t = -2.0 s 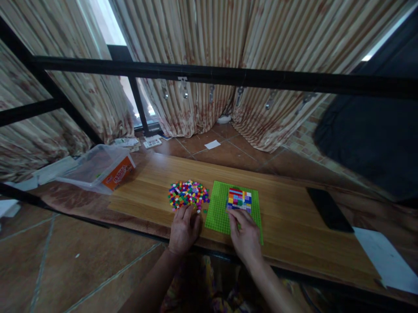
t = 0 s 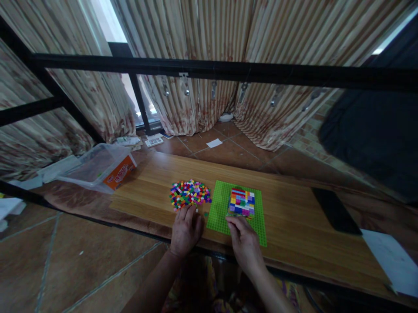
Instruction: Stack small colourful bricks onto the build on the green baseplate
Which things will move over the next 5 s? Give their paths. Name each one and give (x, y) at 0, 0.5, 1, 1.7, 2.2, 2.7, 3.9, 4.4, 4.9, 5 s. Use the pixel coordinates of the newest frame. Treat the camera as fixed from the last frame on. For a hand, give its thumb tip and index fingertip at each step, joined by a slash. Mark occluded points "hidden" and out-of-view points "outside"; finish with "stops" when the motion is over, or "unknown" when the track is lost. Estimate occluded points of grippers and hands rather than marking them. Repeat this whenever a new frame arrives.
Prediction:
small dark green brick: (227, 218) (244, 208) (237, 203) hidden hidden hidden hidden hidden hidden hidden
small pink brick: hidden hidden hidden hidden hidden hidden (214, 206) (244, 211) (242, 202) (240, 201)
left hand: (199, 217)/(197, 206) (199, 218)/(198, 207) (199, 217)/(198, 206) (199, 218)/(198, 207) (199, 217)/(198, 207) (199, 218)/(197, 207) (202, 228)/(205, 225) stops
right hand: (231, 224)/(224, 220) (248, 211)/(245, 209) (238, 204)/(234, 204) (239, 208)/(234, 204) (246, 209)/(243, 200) (214, 219)/(207, 217) (218, 210)/(211, 208) (248, 216)/(244, 212) (244, 203)/(239, 203) (243, 203)/(238, 202)

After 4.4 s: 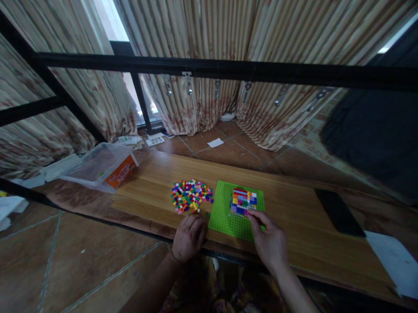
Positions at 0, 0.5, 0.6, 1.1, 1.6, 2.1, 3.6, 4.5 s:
small pink brick: (246, 211) (244, 203) (242, 202) (240, 202) hidden hidden hidden hidden
right hand: (250, 216)/(245, 213) (246, 204)/(241, 204) (245, 203)/(239, 203) (242, 204)/(237, 203) (244, 207)/(240, 201) (242, 209)/(236, 202) (247, 213)/(250, 199) (206, 212)/(202, 214)

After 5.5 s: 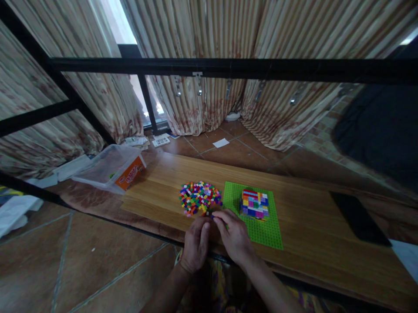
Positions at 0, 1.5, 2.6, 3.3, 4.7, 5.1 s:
left hand: (209, 227)/(215, 224) (202, 215)/(203, 211) (186, 221)/(187, 214) (189, 218)/(191, 215) (197, 219)/(200, 216) (182, 193)/(181, 190)
right hand: (217, 218)/(211, 217) (217, 212)/(212, 206) (203, 216)/(200, 217) stops

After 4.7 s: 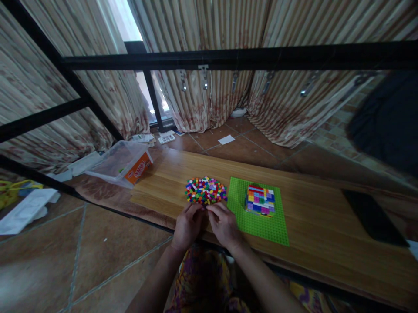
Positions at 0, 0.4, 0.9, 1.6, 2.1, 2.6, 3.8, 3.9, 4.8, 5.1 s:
magenta brick: (190, 183) (189, 184) (191, 185) (213, 193) (222, 210) (217, 214) (220, 215) (220, 215) (224, 213) (224, 213)
small blue brick: hidden hidden hidden hidden (224, 212) (219, 216) (220, 215) (220, 215) (223, 199) (223, 203)
left hand: (202, 213)/(205, 210) (187, 188)/(186, 185) (189, 189)/(189, 188) (210, 196)/(212, 193) (226, 216)/(225, 218) (221, 219)/(222, 221) (221, 216)/(220, 223) (221, 216)/(220, 223) (211, 191)/(211, 194) (207, 191)/(211, 193)
right hand: (211, 211)/(204, 209) (209, 212)/(203, 211) (210, 212)/(204, 211) (216, 197)/(213, 194) (224, 218)/(225, 217) (223, 215)/(222, 214) (219, 215)/(218, 217) (219, 216)/(218, 217) (226, 203)/(221, 200) (229, 205)/(223, 202)

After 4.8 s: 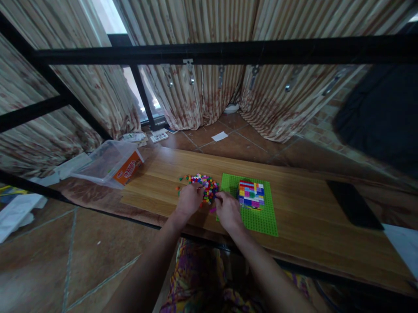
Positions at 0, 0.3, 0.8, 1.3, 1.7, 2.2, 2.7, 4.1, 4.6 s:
small green brick: hidden hidden (209, 201) (212, 212) (219, 208) (218, 202) hidden hidden hidden
left hand: (203, 189)/(204, 191) (199, 188)/(203, 190) (210, 203)/(207, 193) (213, 213)/(211, 210) (203, 211)/(209, 209) (199, 212)/(204, 205) (167, 191)/(164, 183) (169, 189)/(169, 186) (169, 189)/(169, 185)
right hand: (218, 200)/(213, 197) (221, 201)/(215, 199) (212, 203)/(210, 202) (215, 209)/(213, 211) (222, 210)/(219, 209) (221, 207)/(216, 204) (209, 208)/(204, 210) (263, 199)/(258, 198) (258, 193)/(256, 194)

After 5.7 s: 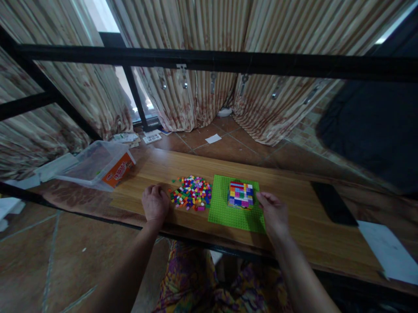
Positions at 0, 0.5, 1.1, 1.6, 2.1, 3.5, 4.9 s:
right hand: (258, 193)/(258, 195) (200, 212)/(196, 214) (188, 210)/(189, 213) (190, 210)/(191, 214) (187, 214)/(187, 216) (251, 192)/(248, 194) (224, 204)/(222, 204)

